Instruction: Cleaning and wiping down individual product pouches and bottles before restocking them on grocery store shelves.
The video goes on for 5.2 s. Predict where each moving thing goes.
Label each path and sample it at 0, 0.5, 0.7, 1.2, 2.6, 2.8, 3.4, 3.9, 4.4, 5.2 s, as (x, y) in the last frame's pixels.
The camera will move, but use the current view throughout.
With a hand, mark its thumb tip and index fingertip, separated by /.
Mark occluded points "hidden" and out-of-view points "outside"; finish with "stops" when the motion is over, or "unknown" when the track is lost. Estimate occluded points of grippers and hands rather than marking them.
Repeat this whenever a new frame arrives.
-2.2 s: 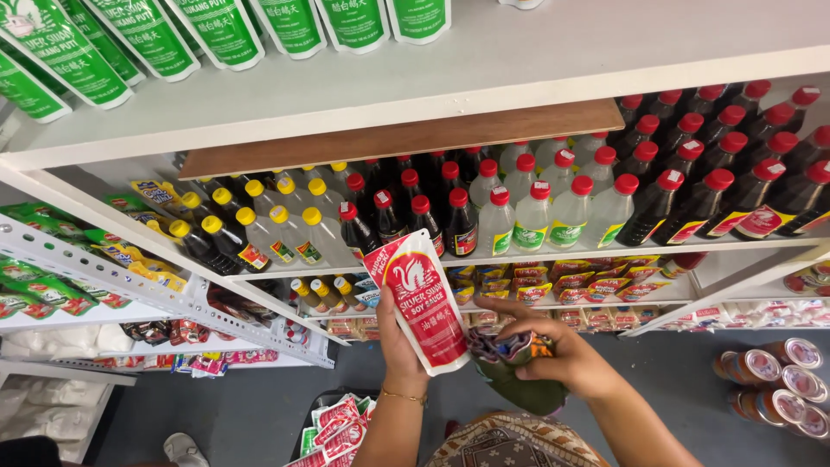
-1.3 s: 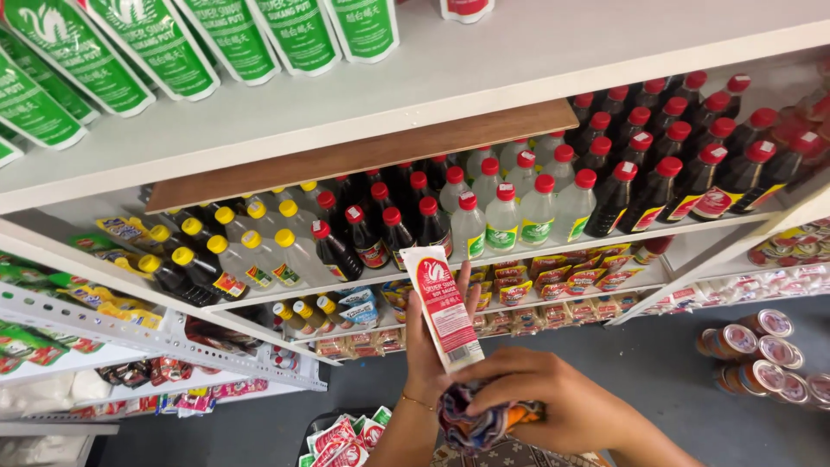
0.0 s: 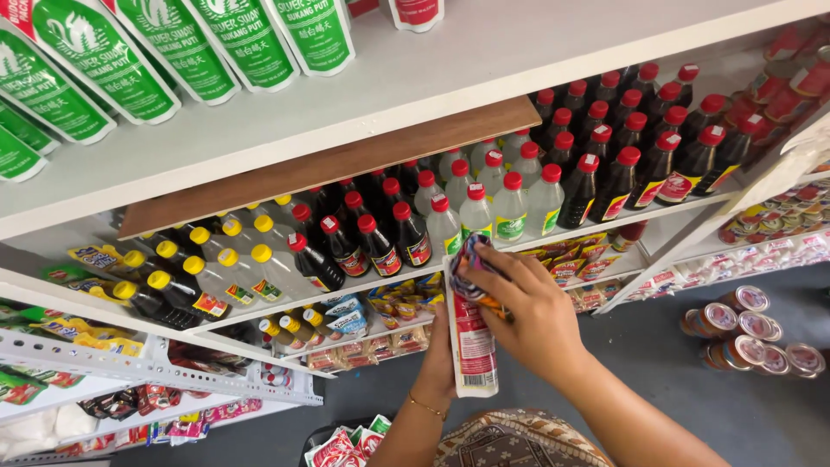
red soy sauce pouch: (471, 327) (434, 305) (466, 325) (416, 292) outside outside outside outside outside outside
dark green patterned cloth: (477, 275) (453, 325) (476, 266) (459, 344) outside outside outside outside outside outside
left hand: (438, 306)/(476, 296) (415, 299)/(449, 274) (449, 316)/(471, 308) (399, 287)/(430, 238) outside outside outside outside outside outside
right hand: (486, 307)/(465, 270) (462, 359)/(442, 327) (484, 298)/(466, 261) (464, 377)/(437, 342) outside outside outside outside outside outside

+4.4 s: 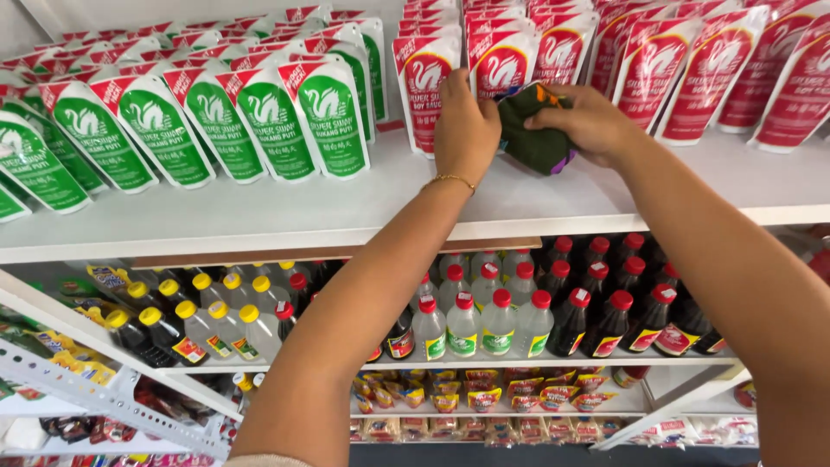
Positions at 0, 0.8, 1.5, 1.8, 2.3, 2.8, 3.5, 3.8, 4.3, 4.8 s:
red soy sauce pouch: (502, 80) (502, 66) (352, 225) stops
dark green patterned cloth: (534, 128) (530, 134) (443, 218) (236, 435) outside outside outside outside outside outside
red soy sauce pouch: hidden hidden hidden hidden outside outside outside outside outside (357, 446)
left hand: (484, 102)/(469, 74) (485, 107)/(475, 96) (339, 351)/(379, 318) outside outside outside outside outside outside outside/(346, 437)
right hand: (536, 126)/(521, 103) (527, 131)/(521, 104) (462, 228)/(416, 186) (266, 433)/(200, 434) outside outside outside outside outside outside

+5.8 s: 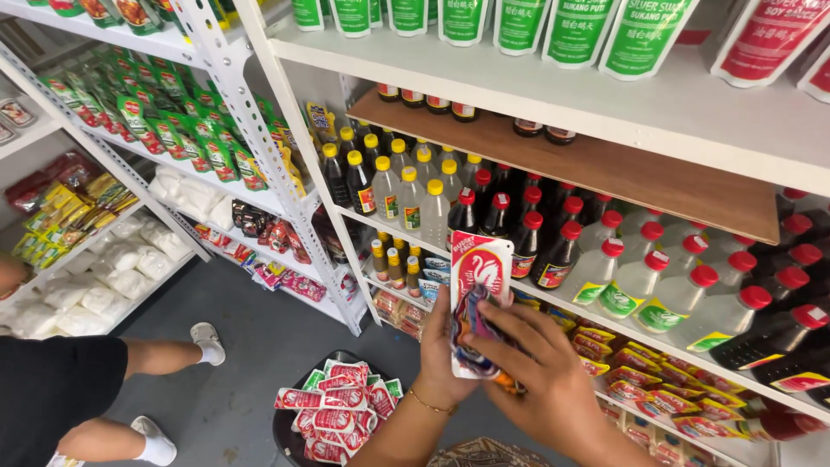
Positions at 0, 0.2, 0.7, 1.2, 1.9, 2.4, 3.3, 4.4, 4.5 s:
dark green patterned cloth: (485, 340) (475, 333) (475, 298) (471, 283) (451, 299) (454, 289) (458, 306) (508, 371) (513, 359)
red soy sauce pouch: (479, 302) (473, 308) (455, 319) (443, 325) (438, 315) (450, 323) (439, 310) (452, 299) (451, 299)
left hand: (442, 289)/(484, 287) (438, 295)/(475, 295) (415, 318)/(451, 272) (439, 336)/(448, 279) (419, 312)/(437, 262) (422, 305)/(455, 284) (414, 306)/(437, 312) (439, 303)/(460, 288) (433, 296)/(458, 272)
right hand: (487, 376)/(470, 337) (472, 360)/(459, 328) (476, 326)/(467, 285) (466, 311)/(460, 270) (449, 331)/(439, 285) (452, 319)/(442, 275) (461, 337)/(448, 297) (496, 345)/(499, 321) (515, 342)/(520, 324)

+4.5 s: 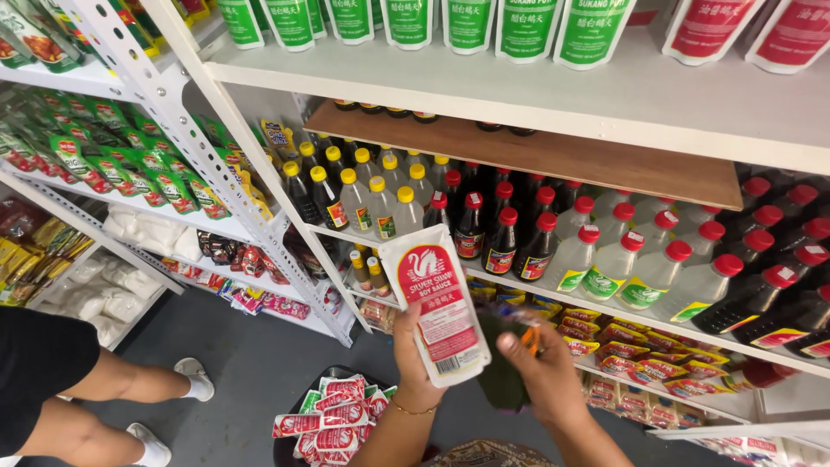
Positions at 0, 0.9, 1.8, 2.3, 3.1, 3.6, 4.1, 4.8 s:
dark green patterned cloth: (506, 359) (476, 370) (494, 289) (502, 282) (494, 359) (510, 351) (520, 351) (523, 379)
red soy sauce pouch: (436, 306) (460, 305) (472, 330) (468, 333) (436, 286) (447, 281) (455, 278) (462, 277)
left hand: (417, 309)/(439, 279) (421, 288)/(457, 261) (474, 347)/(472, 276) (466, 352)/(469, 285) (421, 294)/(435, 273) (436, 292)/(440, 278) (440, 276)/(450, 261) (464, 287)/(454, 234)
right hand: (505, 342)/(508, 322) (473, 395)/(463, 360) (492, 318)/(482, 277) (500, 315)/(491, 272) (492, 389)/(479, 349) (502, 381)/(496, 338) (512, 378)/(510, 339) (518, 377)/(512, 343)

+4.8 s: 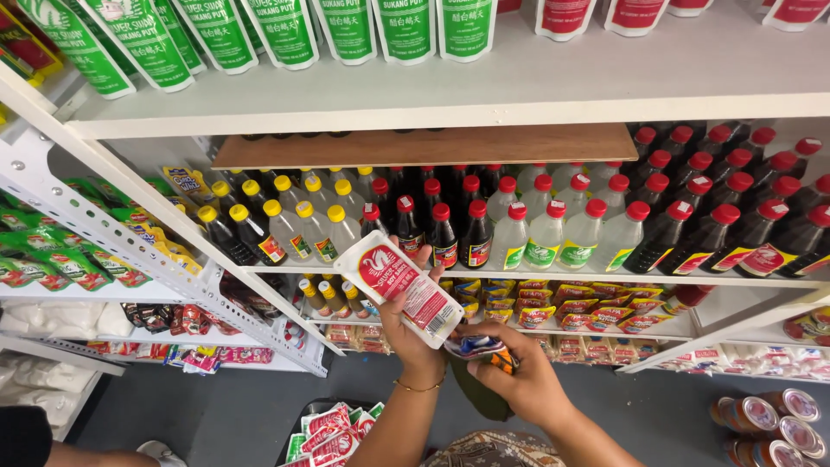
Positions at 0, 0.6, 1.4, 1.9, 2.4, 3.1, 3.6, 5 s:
dark green patterned cloth: (481, 371) (503, 333) (539, 339) (539, 383) (511, 362) (499, 361) (621, 333) outside
red soy sauce pouch: (401, 288) (504, 319) (502, 304) (474, 327) (503, 351) (481, 320) (553, 310) outside
left hand: (404, 297)/(384, 246) (467, 296)/(506, 299) (498, 321)/(485, 250) (454, 316)/(475, 302) (469, 325)/(492, 270) (464, 290)/(469, 243) (525, 293)/(554, 229) outside
right hand: (476, 370)/(463, 338) (501, 357)/(490, 329) (508, 358)/(527, 318) (528, 361)/(524, 333) (498, 382)/(498, 355) (492, 394)/(485, 356) (633, 340)/(581, 296) outside

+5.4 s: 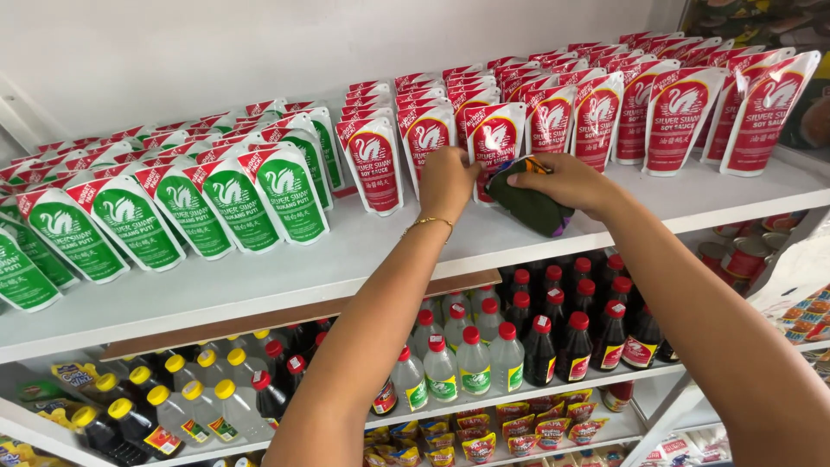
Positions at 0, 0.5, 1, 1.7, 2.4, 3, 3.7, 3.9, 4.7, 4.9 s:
dark green patterned cloth: (532, 196) (529, 199) (518, 195) (527, 196) outside outside outside outside outside outside
left hand: (480, 168)/(470, 166) (484, 188)/(475, 185) (471, 188)/(471, 184) (480, 211)/(484, 204) outside outside outside outside outside outside
right hand: (511, 185)/(519, 177) (510, 185)/(517, 186) (503, 181)/(509, 180) (506, 191)/(517, 175) outside outside outside outside outside outside

